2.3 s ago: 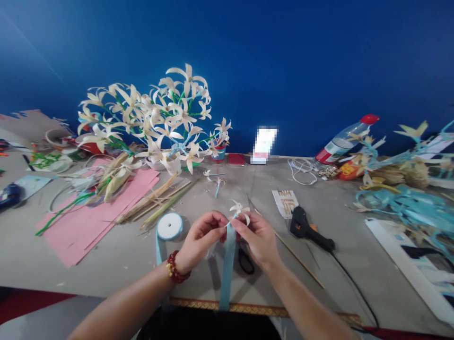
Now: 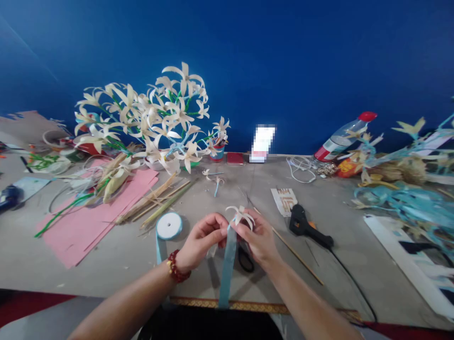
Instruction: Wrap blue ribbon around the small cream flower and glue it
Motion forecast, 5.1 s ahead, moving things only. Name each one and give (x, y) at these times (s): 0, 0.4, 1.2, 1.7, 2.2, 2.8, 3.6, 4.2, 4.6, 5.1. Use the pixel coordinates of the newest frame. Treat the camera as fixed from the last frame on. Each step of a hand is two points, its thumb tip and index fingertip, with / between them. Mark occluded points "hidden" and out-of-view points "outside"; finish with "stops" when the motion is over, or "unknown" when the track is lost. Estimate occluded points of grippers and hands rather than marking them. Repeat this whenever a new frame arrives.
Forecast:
small cream flower: (240, 215) (237, 215) (225, 217) (224, 216) (222, 215) (222, 216) (220, 214) (221, 217) stops
light blue ribbon strip: (228, 265) (226, 265) (225, 265) (228, 266) (236, 265) (232, 264) (246, 270) (248, 267) stops
left hand: (228, 229)/(226, 232) (225, 226)/(225, 232) (225, 223)/(222, 223) (224, 219)/(221, 220) (224, 219)/(222, 223) (223, 219)/(222, 222) (221, 217)/(219, 219) (226, 222)/(223, 223) (224, 223)/(221, 217) (224, 224)/(221, 222)
right hand: (231, 223)/(236, 227) (230, 224)/(233, 226) (223, 227)/(227, 229) (223, 227)/(227, 227) (225, 225)/(228, 227) (225, 226)/(226, 229) (226, 221)/(226, 226) (222, 233)/(225, 232) (222, 229)/(232, 233) (223, 229)/(228, 233)

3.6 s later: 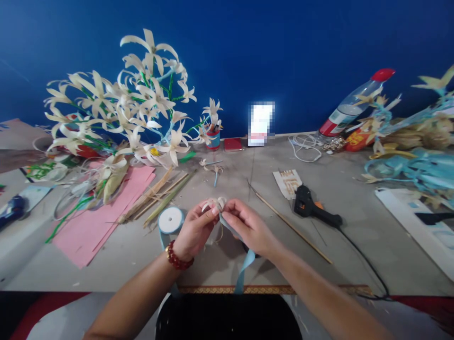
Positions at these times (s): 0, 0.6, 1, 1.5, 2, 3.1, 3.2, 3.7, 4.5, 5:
left hand: (219, 208)/(217, 211) (223, 213)/(221, 215) (221, 214)/(218, 208) (222, 216)/(219, 213) (220, 215)/(218, 213) (221, 214)/(222, 215) (224, 216)/(222, 213) (223, 215)/(219, 217) (223, 213)/(219, 215) (224, 220)/(221, 223)
right hand: (223, 212)/(225, 216) (220, 225)/(225, 223) (220, 221)/(232, 223) (222, 221)/(228, 223) (222, 221)/(228, 222) (222, 221)/(229, 223) (222, 220)/(229, 223) (223, 220)/(228, 222) (223, 220)/(226, 222) (225, 226)/(233, 229)

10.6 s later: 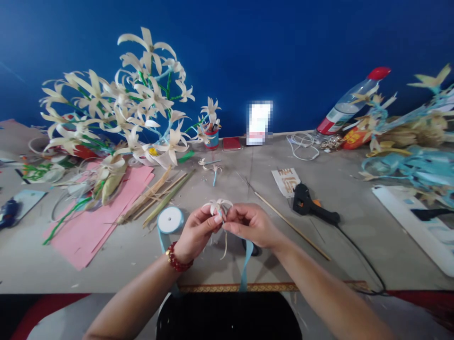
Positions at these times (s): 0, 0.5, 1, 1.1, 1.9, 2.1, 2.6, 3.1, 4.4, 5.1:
small cream flower: (217, 207) (221, 206) (221, 205) (221, 205) (217, 209) (216, 209) (217, 207) (219, 203) (223, 206) (215, 222)
light blue ribbon strip: (248, 253) (249, 253) (246, 252) (246, 252) (247, 253) (247, 252) (247, 252) (246, 251) (253, 256) (258, 280)
left hand: (221, 217)/(221, 218) (222, 216)/(220, 219) (223, 217)/(221, 216) (224, 218)/(220, 215) (224, 219)/(222, 217) (224, 218)/(221, 221) (221, 216)/(220, 219) (224, 216)/(221, 214) (229, 225)/(223, 224) (228, 257)/(226, 246)
right hand: (223, 227)/(231, 230) (225, 228)/(229, 228) (223, 224)/(233, 228) (222, 224)/(231, 228) (224, 228)/(233, 229) (223, 226)/(232, 228) (223, 228)/(229, 228) (223, 223)/(233, 225) (227, 228)/(234, 229) (227, 252)/(234, 252)

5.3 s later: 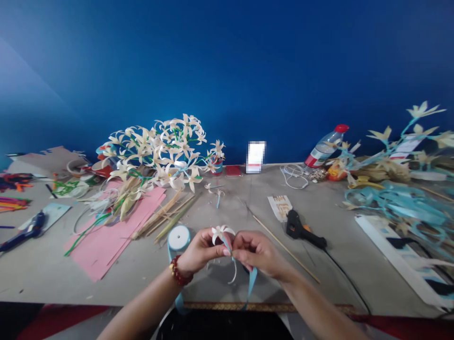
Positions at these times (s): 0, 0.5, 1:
small cream flower: (222, 234) (223, 226) (227, 216)
light blue ribbon strip: (252, 280) (247, 275) (246, 266)
left hand: (232, 252)/(230, 252) (229, 244)/(228, 242) (229, 233)/(226, 234)
right hand: (232, 252)/(237, 257) (230, 245)/(236, 250) (230, 235)/(235, 240)

